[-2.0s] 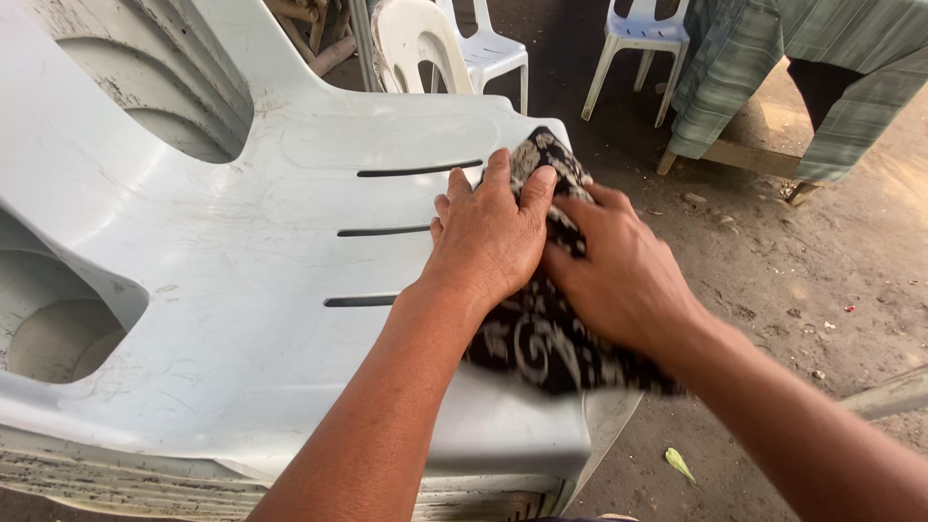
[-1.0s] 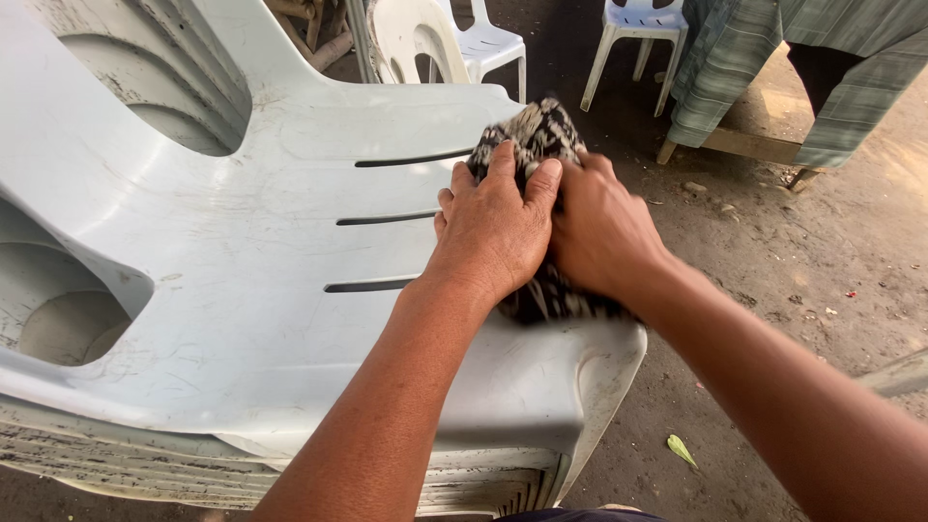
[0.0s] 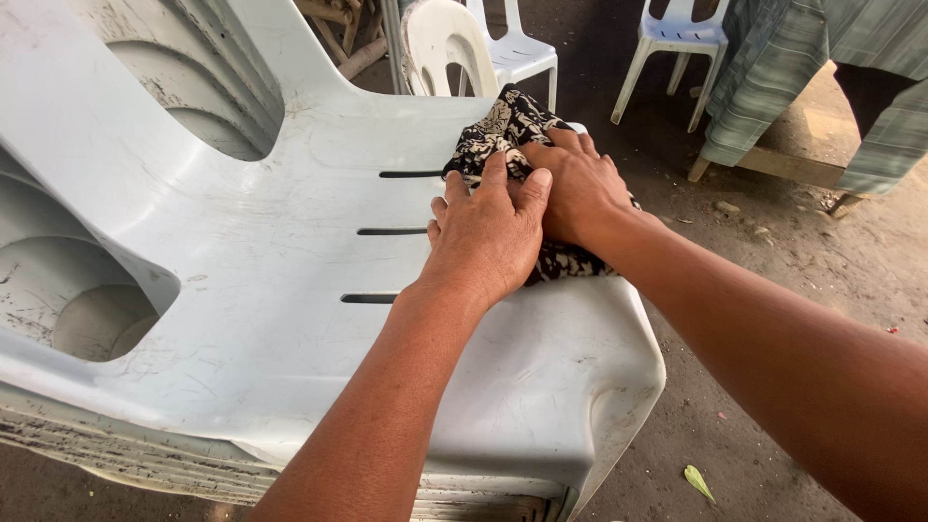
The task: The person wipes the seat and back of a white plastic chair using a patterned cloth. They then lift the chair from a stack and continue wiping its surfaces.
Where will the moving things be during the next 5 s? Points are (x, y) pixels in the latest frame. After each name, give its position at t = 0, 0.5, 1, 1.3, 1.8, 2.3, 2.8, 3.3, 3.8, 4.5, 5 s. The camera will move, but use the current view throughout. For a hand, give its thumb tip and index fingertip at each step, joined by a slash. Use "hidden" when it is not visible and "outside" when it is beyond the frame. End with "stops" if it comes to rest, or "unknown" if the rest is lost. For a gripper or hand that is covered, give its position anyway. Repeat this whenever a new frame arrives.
black and white patterned cloth: (534, 186) (521, 225) (520, 269) (477, 198) (467, 189) (481, 249) (453, 279) (439, 295) (464, 278) (501, 314) (448, 290)
left hand: (545, 174)/(502, 156) (506, 176)/(461, 161) (475, 182)/(434, 169) (463, 182)/(423, 165) (432, 187)/(405, 169) (431, 195)/(409, 174) (417, 185)/(391, 176) (438, 184)/(387, 175) (499, 206)/(433, 193) (502, 187)/(454, 172) (460, 186)/(424, 167)
right hand: (512, 199)/(528, 154) (515, 222)/(515, 187) (489, 259)/(495, 235) (451, 234)/(454, 165) (436, 202)/(453, 165) (460, 235)/(474, 228) (425, 266)/(443, 248) (430, 312)/(433, 283) (451, 306)/(450, 253) (499, 299)/(499, 275) (436, 297)/(448, 271)

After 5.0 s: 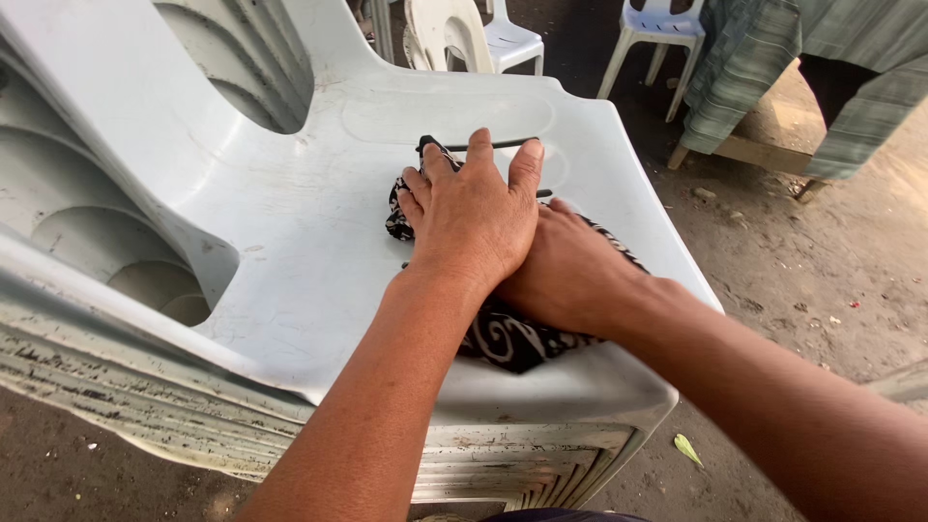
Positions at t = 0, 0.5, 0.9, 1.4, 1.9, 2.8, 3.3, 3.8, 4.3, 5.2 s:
black and white patterned cloth: (500, 261) (465, 216) (554, 177) (546, 183) (521, 164) (469, 217) (490, 215) (436, 184) (458, 220) (479, 237)
left hand: (534, 149)/(481, 136) (508, 152)/(456, 142) (519, 154)/(469, 145) (509, 147)/(459, 138) (473, 145)/(426, 136) (480, 150)/(431, 142) (530, 134)/(476, 127) (500, 170)/(451, 127) (533, 202)/(487, 158) (548, 219)/(499, 176)
right hand: (492, 267)/(496, 243) (454, 255)/(452, 186) (526, 194)/(538, 150) (520, 182)/(528, 153) (500, 166)/(511, 136) (461, 240)/(451, 195) (477, 224)/(489, 169) (566, 145)/(573, 112) (570, 140)/(575, 117) (564, 137)/(575, 114)

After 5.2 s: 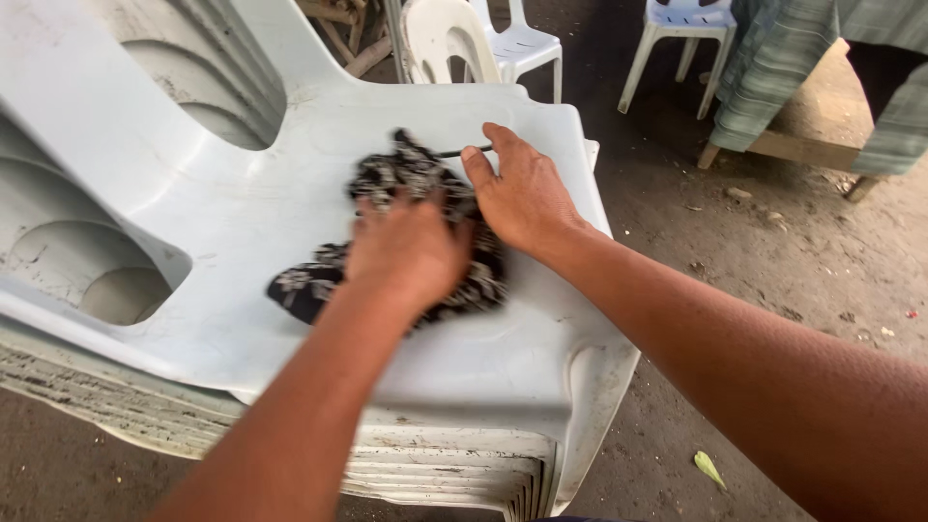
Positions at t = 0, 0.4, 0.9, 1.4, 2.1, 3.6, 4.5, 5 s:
black and white patterned cloth: (406, 244) (311, 227) (332, 219) (345, 206) (373, 187) (388, 244) (409, 242) (366, 235)
left hand: (466, 226)/(429, 187) (383, 199)/(342, 168) (390, 198)/(359, 166) (404, 188)/(372, 155) (431, 171)/(403, 140) (451, 228)/(425, 204) (441, 232)/(429, 184) (429, 219)/(396, 192)
right hand: (468, 150)/(493, 128) (472, 152)/(498, 132) (473, 154)/(498, 132) (475, 150)/(501, 127) (491, 140)/(515, 121) (480, 144)/(504, 124) (462, 144)/(486, 125) (464, 144)/(488, 126)

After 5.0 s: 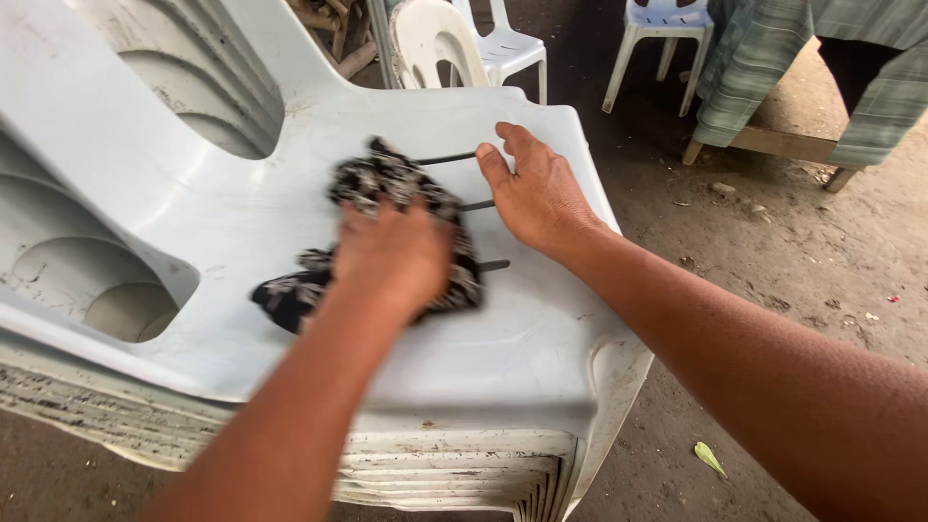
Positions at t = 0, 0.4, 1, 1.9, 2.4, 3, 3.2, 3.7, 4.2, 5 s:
black and white patterned cloth: (384, 239) (311, 229) (335, 233) (363, 246) (416, 256) (399, 251) (310, 245) (272, 268) (272, 268) (344, 278)
left hand: (448, 223)/(413, 197) (376, 203)/(346, 181) (399, 211)/(362, 185) (428, 221)/(400, 185) (469, 237)/(445, 212) (455, 234)/(423, 232) (378, 214)/(341, 191) (338, 240)/(299, 245) (329, 248)/(311, 248) (306, 126)/(325, 136)
right hand: (484, 149)/(504, 132) (492, 146)/(513, 131) (491, 150)/(510, 134) (486, 147)/(506, 132) (475, 148)/(495, 131) (485, 150)/(505, 134) (482, 156)/(502, 139) (466, 158)/(486, 141) (455, 162)/(480, 145) (321, 147)/(351, 108)

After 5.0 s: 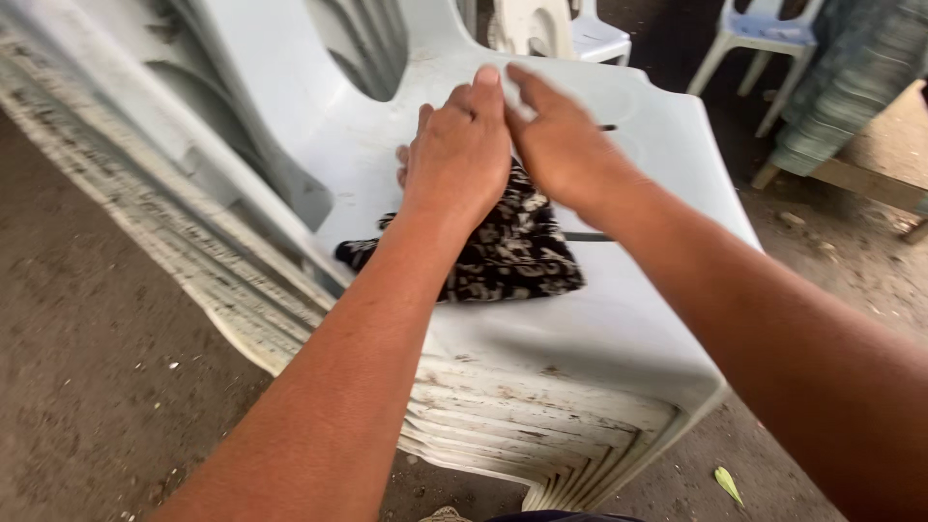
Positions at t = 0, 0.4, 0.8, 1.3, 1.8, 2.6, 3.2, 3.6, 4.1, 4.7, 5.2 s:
black and white patterned cloth: (478, 229) (495, 188) (505, 203) (566, 188) (588, 210) (501, 235) (525, 239) (511, 229) (570, 232) (593, 209) (593, 194)
left hand: (490, 71)/(477, 87) (453, 115)/(415, 120) (452, 122)/(420, 129) (513, 111)/(475, 115) (551, 106)/(515, 108) (494, 106)/(466, 109) (493, 109)/(465, 106) (496, 105)/(467, 101) (513, 130)/(478, 123) (512, 131)/(479, 125) (524, 125)/(487, 121)
right hand: (493, 95)/(510, 62) (462, 183)/(473, 124) (478, 203)/(488, 148) (537, 181)/(558, 131) (552, 188)/(569, 142) (480, 226)/(482, 211) (509, 222)/(509, 192) (489, 218)/(495, 189) (545, 211)/(545, 181) (555, 192)/(560, 159) (557, 173)/(566, 136)

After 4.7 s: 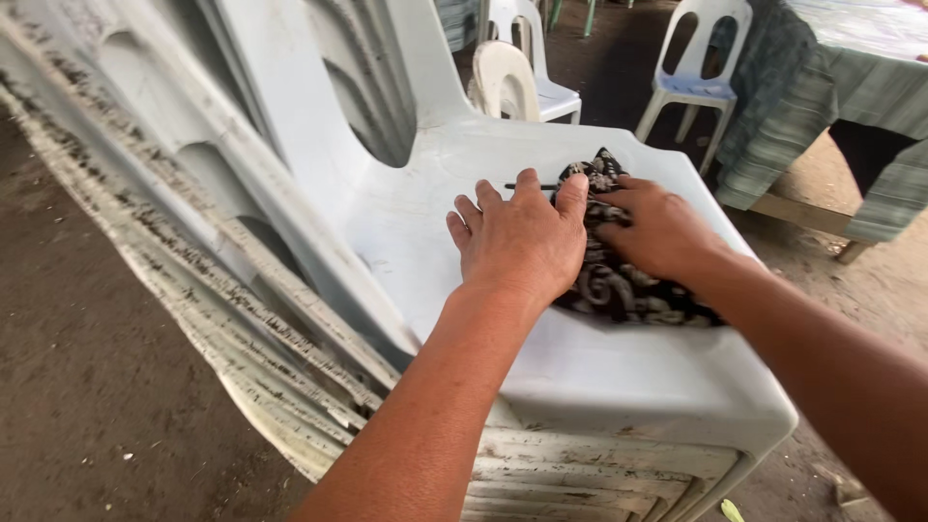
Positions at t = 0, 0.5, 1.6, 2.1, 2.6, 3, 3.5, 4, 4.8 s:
black and white patterned cloth: (626, 246) (625, 232) (597, 254) (612, 218) (609, 214) (493, 249) (497, 254) (514, 260) (600, 229)
left hand: (573, 180)/(523, 176) (582, 174)/(528, 171) (572, 186)/(527, 179) (573, 177)/(519, 173) (550, 173)/(498, 173) (552, 169)/(495, 166) (554, 184)/(496, 176) (541, 193)/(486, 185) (561, 195)/(510, 183)
right hand: (590, 233)/(586, 202) (589, 215)/(592, 181) (563, 248)/(573, 215) (577, 205)/(582, 166) (578, 208)/(583, 177) (506, 260)/(479, 216) (501, 294)/(483, 229) (521, 277)/(516, 227) (572, 230)/(570, 199)

